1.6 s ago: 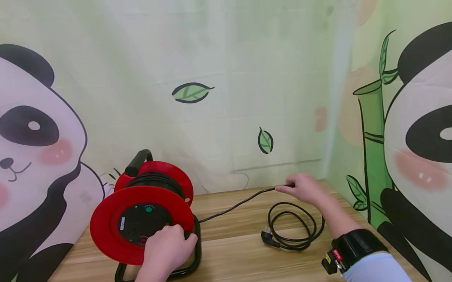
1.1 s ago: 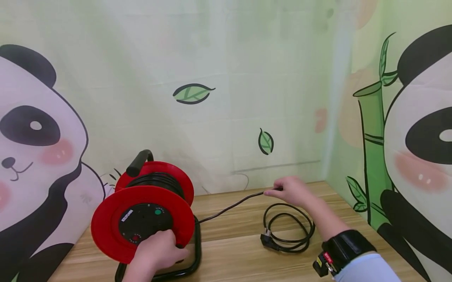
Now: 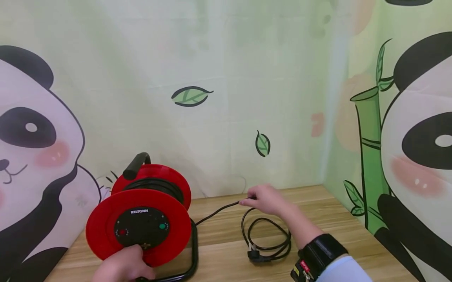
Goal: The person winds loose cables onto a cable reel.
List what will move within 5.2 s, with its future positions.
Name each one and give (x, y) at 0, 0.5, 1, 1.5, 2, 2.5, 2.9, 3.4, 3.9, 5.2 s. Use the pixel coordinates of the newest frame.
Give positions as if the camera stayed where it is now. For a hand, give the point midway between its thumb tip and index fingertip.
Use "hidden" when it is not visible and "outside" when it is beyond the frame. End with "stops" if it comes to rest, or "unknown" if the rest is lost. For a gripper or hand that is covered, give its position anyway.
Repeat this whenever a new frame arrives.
black power cable with plug: (258, 219) (251, 221) (244, 222) (234, 227) (223, 233) (217, 236) (217, 236) (225, 236) (241, 231) (273, 217)
left hand: (158, 263) (144, 261) (132, 258) (122, 248) (106, 246) (111, 234) (108, 236) stops
right hand: (244, 200) (234, 201) (226, 205) (218, 208) (206, 212) (199, 215) (201, 215) (218, 214) (240, 207) (278, 187)

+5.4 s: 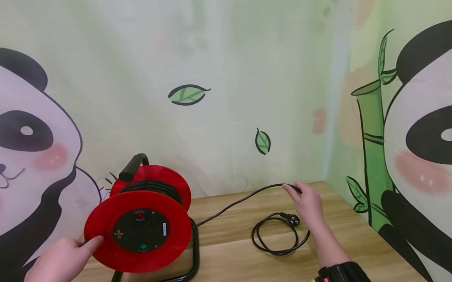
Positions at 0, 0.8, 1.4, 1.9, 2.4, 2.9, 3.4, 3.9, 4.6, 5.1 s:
black power cable with plug: (275, 216) (269, 217) (256, 221) (250, 222) (243, 226) (247, 234) (257, 225) (258, 224) (242, 223) (255, 209)
left hand: (105, 240) (106, 228) (112, 208) (133, 202) (163, 206) (183, 221) (186, 233) stops
right hand: (282, 187) (269, 190) (253, 194) (244, 197) (229, 201) (212, 214) (203, 221) (207, 219) (230, 206) (250, 195)

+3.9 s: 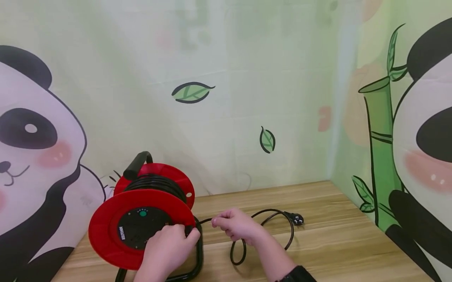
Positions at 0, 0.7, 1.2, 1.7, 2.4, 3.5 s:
black power cable with plug: (263, 223) (246, 223) (259, 209) (290, 197) (290, 201) (291, 204)
left hand: (191, 231) (190, 232) (190, 233) (191, 237) (190, 238) (189, 243)
right hand: (211, 217) (234, 205) (255, 194) (294, 192) (292, 185) (288, 190)

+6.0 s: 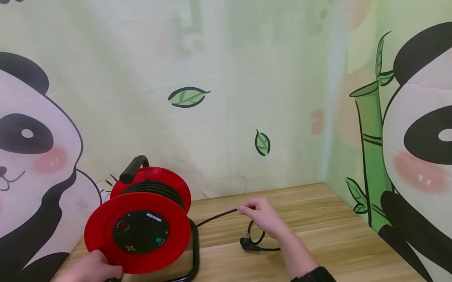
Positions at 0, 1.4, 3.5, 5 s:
black power cable with plug: (249, 227) (226, 250) (279, 193) (271, 198)
left hand: (129, 262) (107, 228) (106, 229) (109, 209)
right hand: (236, 205) (199, 221) (281, 190) (271, 196)

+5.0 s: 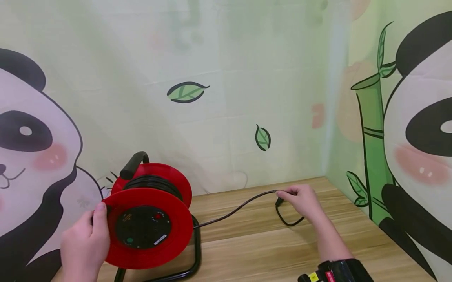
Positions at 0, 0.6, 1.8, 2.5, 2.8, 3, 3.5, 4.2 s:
black power cable with plug: (272, 193) (263, 198) (235, 210) (231, 219) (229, 221) (230, 223) (246, 221) (229, 214)
left hand: (110, 206) (133, 200) (178, 209) (188, 230) (187, 233) (187, 239) (185, 243) (183, 244)
right hand: (272, 191) (262, 196) (236, 209) (217, 217) (212, 218) (208, 222) (204, 226) (233, 212)

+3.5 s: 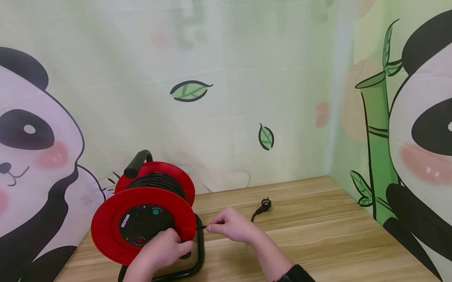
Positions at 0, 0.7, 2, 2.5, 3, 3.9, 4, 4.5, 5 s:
black power cable with plug: (249, 220) (232, 213) (265, 199) (261, 201) (254, 203) (245, 210) (244, 211) (238, 213) (228, 217)
left hand: (188, 242) (186, 243) (185, 244) (179, 250) (172, 256) (145, 255) (142, 254) (128, 242) (113, 241)
right hand: (207, 225) (236, 211) (288, 191) (282, 195) (271, 199) (255, 207) (253, 209) (241, 212) (229, 213)

